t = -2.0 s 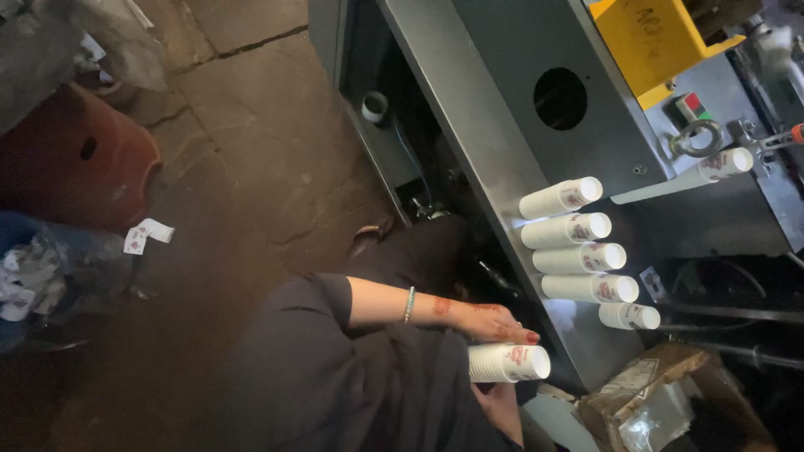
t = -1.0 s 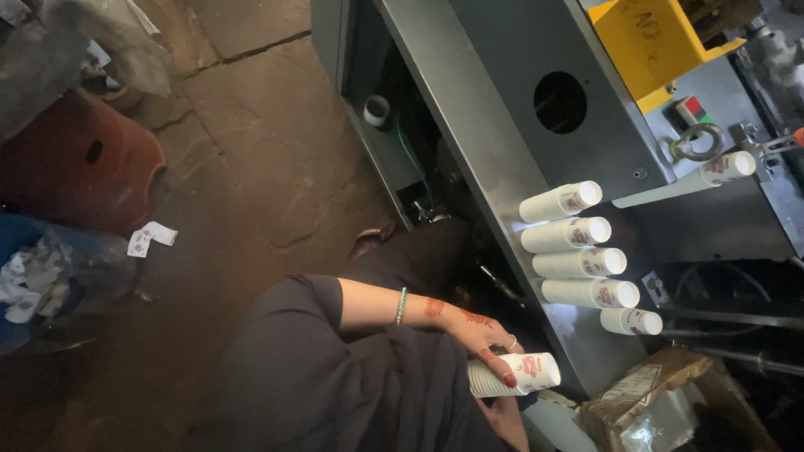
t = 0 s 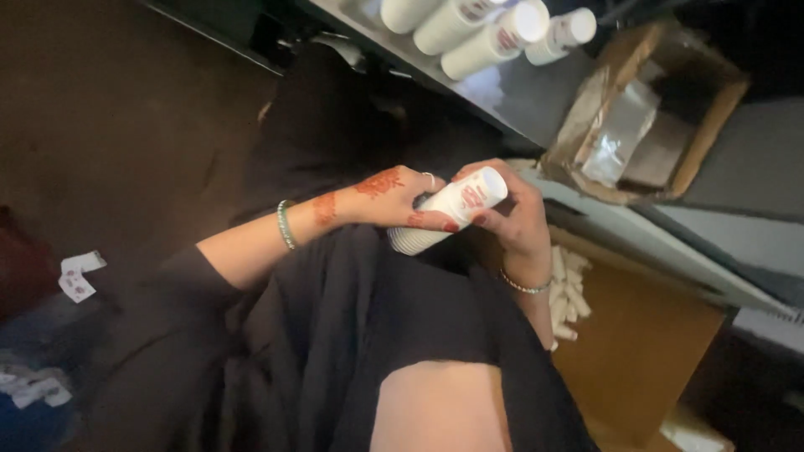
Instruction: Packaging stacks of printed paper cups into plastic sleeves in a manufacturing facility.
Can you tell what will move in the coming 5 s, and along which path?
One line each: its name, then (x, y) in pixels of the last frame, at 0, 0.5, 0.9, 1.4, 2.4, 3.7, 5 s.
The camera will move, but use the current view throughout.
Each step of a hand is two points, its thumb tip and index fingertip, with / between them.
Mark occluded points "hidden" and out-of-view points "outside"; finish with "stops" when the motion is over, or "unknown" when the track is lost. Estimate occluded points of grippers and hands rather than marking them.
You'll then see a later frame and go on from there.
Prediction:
stack of printed paper cups: (448, 210) (459, 203) (461, 206) (460, 211) (501, 171) (513, 175) (525, 99)
left hand: (449, 232)/(445, 201) (446, 235)/(446, 201) (444, 237)/(440, 208) (434, 240)/(430, 211) (458, 204)/(438, 157) (456, 203)/(462, 146) (455, 126)/(448, 105)
right hand: (475, 216)/(467, 177) (493, 208)/(486, 167) (491, 211)/(490, 168) (473, 227)/(478, 180) (505, 193)/(528, 146) (497, 205)/(516, 149) (494, 111)/(533, 89)

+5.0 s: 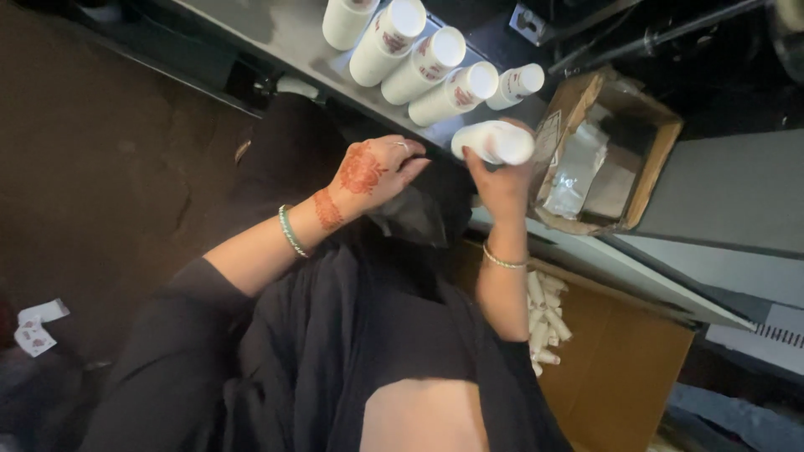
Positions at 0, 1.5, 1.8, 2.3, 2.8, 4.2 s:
stack of printed paper cups: (492, 142) (452, 89) stops
tall stack of printed paper cups: hidden hidden outside (527, 59) (492, 118) (489, 118)
clear plastic sleeve: (412, 216) (412, 216) (412, 216) (412, 216) (412, 216) (449, 237)
left hand: (430, 166)/(423, 147) (334, 146)/(329, 147) (335, 145)/(329, 146) (340, 147)/(332, 151) (442, 135)/(434, 136) (468, 209)/(464, 201)
right hand: (466, 151)/(499, 131) outside outside (505, 85)/(532, 56) (471, 141)/(495, 111) (455, 223)/(464, 186)

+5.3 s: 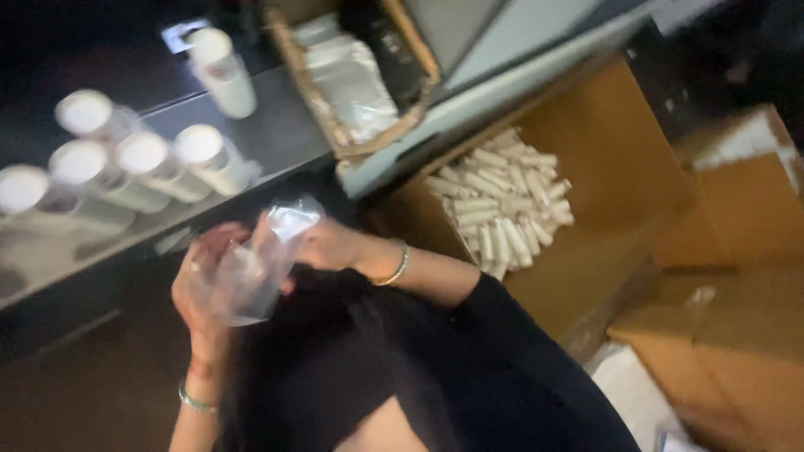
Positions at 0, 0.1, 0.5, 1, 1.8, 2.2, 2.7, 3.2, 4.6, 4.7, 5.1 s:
tall stack of printed paper cups: (214, 158) (214, 158) (214, 158) (214, 158) (273, 278) (319, 246) hidden hidden hidden hidden hidden
clear plastic sleeve: (258, 266) (294, 263) (329, 274) (289, 172) (292, 255) (333, 237) hidden hidden hidden hidden hidden
clear plastic sleeve: hidden hidden hidden hidden hidden hidden hidden (353, 74) (298, 237) (296, 230) (296, 251)
left hand: (240, 252)/(226, 233) (211, 252)/(221, 247) (276, 253)/(269, 264) (201, 180)/(209, 173) (259, 225)/(272, 215) (306, 251)/(292, 232) (258, 235)/(264, 236) (253, 234)/(261, 232) (262, 237)/(259, 219) (254, 233)/(249, 215) (250, 233)/(265, 252)
right hand: (270, 254)/(262, 251) (263, 225)/(257, 231) (255, 226)/(262, 226) (224, 125)/(221, 121) (267, 194)/(258, 191) (335, 244)/(339, 225) (346, 85)/(347, 75) (350, 75)/(347, 78) (270, 225)/(264, 217) (268, 236)/(265, 230) (266, 233)/(274, 228)

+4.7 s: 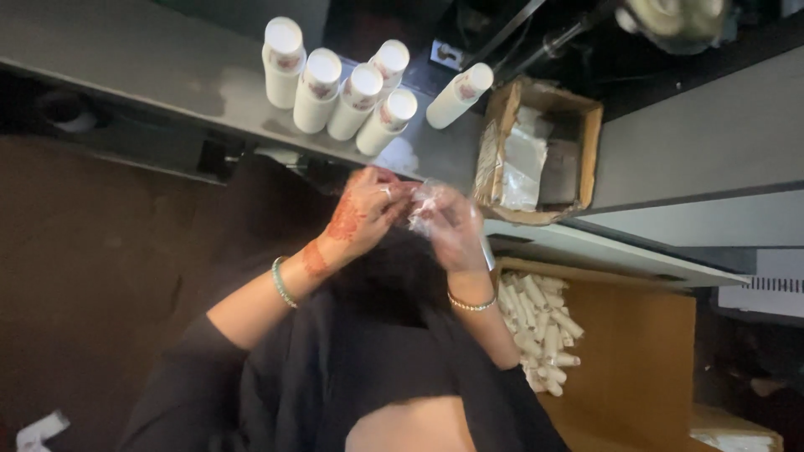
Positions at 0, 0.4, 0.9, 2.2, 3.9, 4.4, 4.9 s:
stack of printed paper cups: (387, 121) (387, 121) (387, 121) (397, 271) hidden hidden hidden
clear plastic sleeve: (442, 220) (430, 233) (449, 157) (398, 267) hidden hidden hidden
long stack of printed paper cups: hidden hidden hidden hidden outside (702, 154) (419, 164)
left hand: (410, 198)/(417, 184) (413, 196)/(405, 217) (400, 145)/(407, 143) (441, 245)/(434, 220) (421, 171)/(419, 172) (410, 146)/(410, 161) (345, 120)/(340, 102)
right hand: (427, 208)/(426, 202) (425, 205)/(429, 206) (450, 120)/(449, 122) (426, 240)/(443, 224) unknown

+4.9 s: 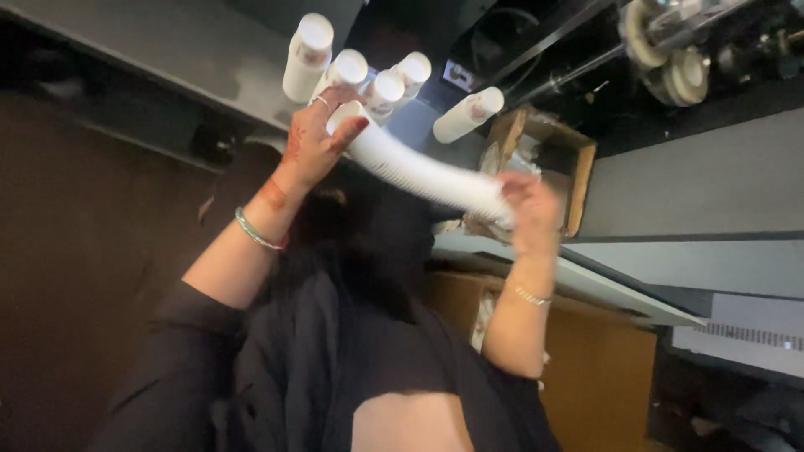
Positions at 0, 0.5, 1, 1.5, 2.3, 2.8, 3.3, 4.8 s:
short stack of printed paper cups: (469, 114) (469, 114) (469, 114) (469, 114) (469, 114) (469, 114) (469, 114) (422, 156)
long stack of printed paper cups: (425, 173) (445, 152) (460, 135) (455, 123) (448, 78) stops
stack of printed paper cups: hidden hidden hidden hidden (392, 136) (369, 114) (347, 107) (397, 83)
left hand: (366, 120)/(361, 103) (391, 184)/(381, 152) (371, 166)/(367, 153) (391, 145)/(383, 165) (392, 164)/(386, 167) (370, 148)/(361, 158) (390, 142)/(377, 162) (378, 157)/(375, 159)
right hand: (507, 187)/(502, 179) (433, 171)/(448, 118) (410, 146)/(434, 111) (406, 139)/(436, 99) (404, 171)/(419, 145) (383, 155)/(399, 138) (398, 128)/(415, 98) (391, 175)/(415, 154)

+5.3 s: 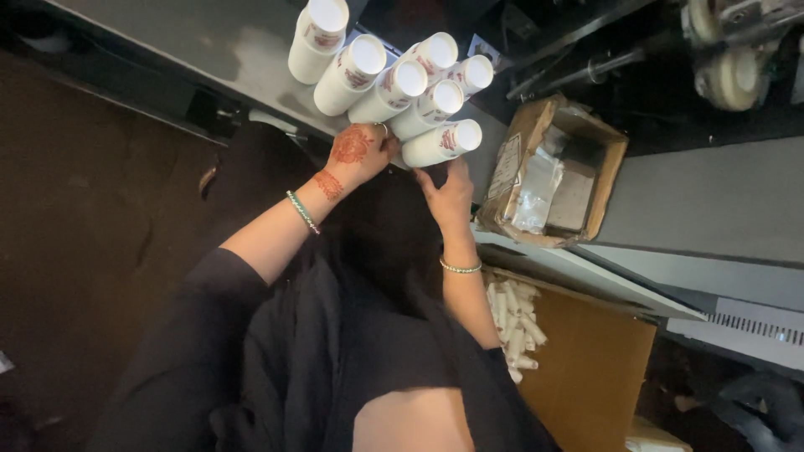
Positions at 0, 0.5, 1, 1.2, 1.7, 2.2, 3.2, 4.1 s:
short stack of printed paper cups: (441, 143) (429, 146) (415, 134) stops
left hand: (395, 141)/(388, 144) (392, 149)/(388, 150) (421, 107)/(417, 79) (410, 112)/(412, 92) (438, 132)/(439, 103) (449, 201)/(438, 195) (448, 190)/(444, 189) (444, 190)/(438, 187)
right hand: (416, 169)/(443, 146) (405, 173)/(425, 146) (396, 166)/(413, 137) (398, 163)/(413, 136) (411, 160)/(419, 141) (718, 81)/(702, 74) outside outside

